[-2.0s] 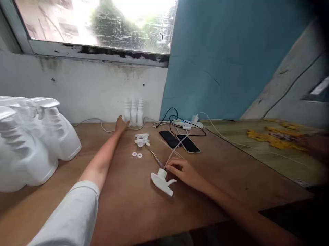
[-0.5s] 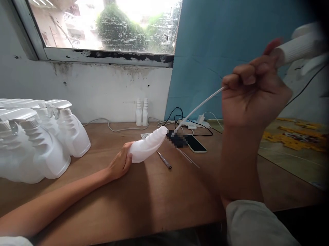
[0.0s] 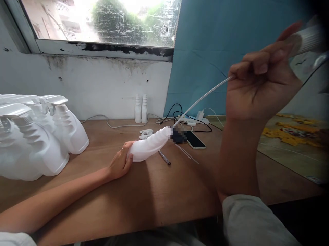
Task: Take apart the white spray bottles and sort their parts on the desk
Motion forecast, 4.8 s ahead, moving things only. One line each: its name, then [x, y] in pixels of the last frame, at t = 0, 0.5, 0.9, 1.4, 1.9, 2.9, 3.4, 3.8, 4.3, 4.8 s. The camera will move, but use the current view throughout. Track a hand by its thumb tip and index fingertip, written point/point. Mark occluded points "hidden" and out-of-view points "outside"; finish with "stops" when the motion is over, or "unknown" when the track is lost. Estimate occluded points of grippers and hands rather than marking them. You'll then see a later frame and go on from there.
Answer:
white plastic bottle: [148, 146] [147, 146] [143, 151] [140, 151] [138, 153] stops
white trigger spray head with tube: [314, 41] [183, 84] [155, 109] [143, 110] [142, 112] stops
left hand: [133, 155]/[136, 142] [133, 156]/[136, 145] [132, 154]/[132, 139] [141, 111]/[148, 104] [133, 112]/[133, 112] [136, 113]/[129, 116] [137, 113]/[129, 116] [138, 115]/[128, 117] [137, 115]/[127, 117] [138, 114]/[130, 116]
right hand: [268, 55]/[302, 29] [167, 101]/[165, 95] [147, 119]/[146, 118] [142, 126]/[136, 110] [141, 122]/[133, 120] [137, 126]/[136, 117] [139, 127]/[135, 122] [141, 125]/[136, 123] [138, 125]/[136, 122] [135, 125]/[134, 122]

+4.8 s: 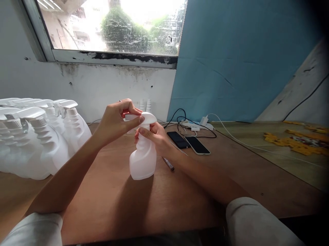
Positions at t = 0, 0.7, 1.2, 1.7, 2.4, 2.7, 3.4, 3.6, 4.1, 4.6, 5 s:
white plastic bottle: [143, 158] [147, 159] [147, 158] [90, 153] [63, 155] stops
white trigger spray head with tube: [145, 118] [147, 121] [148, 120] [71, 117] [36, 117] stops
white trigger spray head: hidden hidden hidden hidden [150, 142] [150, 142] [150, 142] [150, 142] [146, 141] [145, 161] [147, 164]
right hand: [141, 130]/[139, 126] [140, 134]/[137, 136] [142, 134]/[135, 131] [145, 153]/[139, 143] [167, 155]/[163, 152] [164, 156]/[161, 155] [165, 157]/[162, 158] [165, 156]/[162, 159] [155, 156]/[150, 155] [155, 158]/[157, 159] [156, 156]/[156, 157]

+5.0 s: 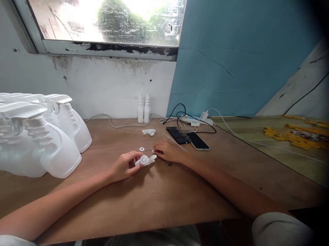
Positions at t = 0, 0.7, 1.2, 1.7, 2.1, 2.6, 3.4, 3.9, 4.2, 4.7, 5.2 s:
small white washer: [153, 151] [145, 158] [144, 159] hidden hidden hidden hidden hidden hidden hidden hidden
thin white dip tube: [178, 145] [178, 145] [178, 145] [178, 145] [178, 145] [178, 145] [178, 145] [178, 149] [170, 131] [165, 135] [155, 133]
right hand: [155, 152]/[156, 153] [150, 158]/[147, 160] [150, 162]/[148, 163] [148, 165]/[147, 163] [149, 163]/[146, 163] [150, 162]/[147, 164] [186, 151]/[191, 152] [186, 156]/[189, 156] [169, 142]/[171, 143] [153, 152]/[153, 154] [147, 154]/[146, 158]

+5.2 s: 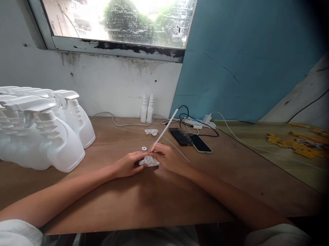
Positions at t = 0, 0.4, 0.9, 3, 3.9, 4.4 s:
white trigger spray head: [149, 162] [148, 163] [149, 162] hidden [264, 75] [231, 82]
white plastic bottle: [143, 110] [143, 110] [143, 110] [141, 123] [142, 128] [144, 128]
thin white dip tube: [164, 131] [161, 137] [160, 126] hidden [188, 101] [180, 103]
left hand: [145, 166]/[152, 155] [145, 166]/[152, 156] [144, 160]/[149, 153] [135, 137]/[134, 135] [132, 140]/[133, 141] [131, 141]/[133, 141]

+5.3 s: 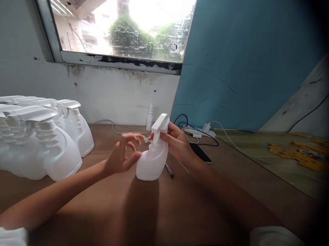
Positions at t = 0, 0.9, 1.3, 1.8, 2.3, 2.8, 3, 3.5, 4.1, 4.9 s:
white trigger spray head: [160, 124] [151, 124] [150, 123] [150, 124] [150, 125] [150, 124] [150, 124] [150, 125] [154, 127] [134, 120]
white plastic bottle: [152, 161] [146, 165] [145, 165] [146, 166] [146, 166] [146, 166] [145, 165] [145, 167] [149, 169] [128, 159]
left hand: [141, 157]/[139, 143] [149, 128]/[149, 120] [150, 128]/[149, 120] [150, 129]/[149, 120] [149, 130]/[149, 121] [149, 130]/[148, 122] [150, 130]/[148, 122] [150, 130]/[148, 122] [152, 132]/[153, 123] [131, 124]/[132, 115]
right hand: [160, 132]/[157, 128] [155, 136]/[146, 135] [153, 137]/[146, 135] [149, 140]/[147, 132] [153, 136]/[147, 134] [154, 135]/[147, 135] [151, 138]/[147, 132] [151, 138]/[147, 137] [155, 144]/[143, 145] [138, 157]/[130, 136]

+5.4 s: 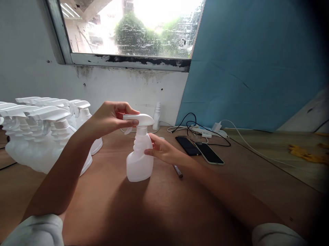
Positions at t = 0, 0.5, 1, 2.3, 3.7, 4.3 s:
white trigger spray head: [141, 120] [106, 111] [96, 108] [91, 107] stops
white plastic bottle: [140, 160] [115, 148] [102, 140] [99, 138] stops
white trigger spray head: hidden hidden [153, 139] [159, 139] [150, 158] [153, 161]
small white washer: hidden [149, 156] [149, 156] [149, 156] [149, 156] [162, 154]
left hand: [137, 123]/[138, 117] [108, 113]/[102, 113] [97, 109]/[93, 106] [156, 142]/[158, 135] [144, 157]/[149, 156] [148, 163]/[151, 160]
right hand: [145, 151]/[139, 139] [149, 145]/[143, 140] [157, 136]/[154, 139] [155, 161]/[150, 160] [162, 159]/[161, 160] [161, 153]/[160, 154]

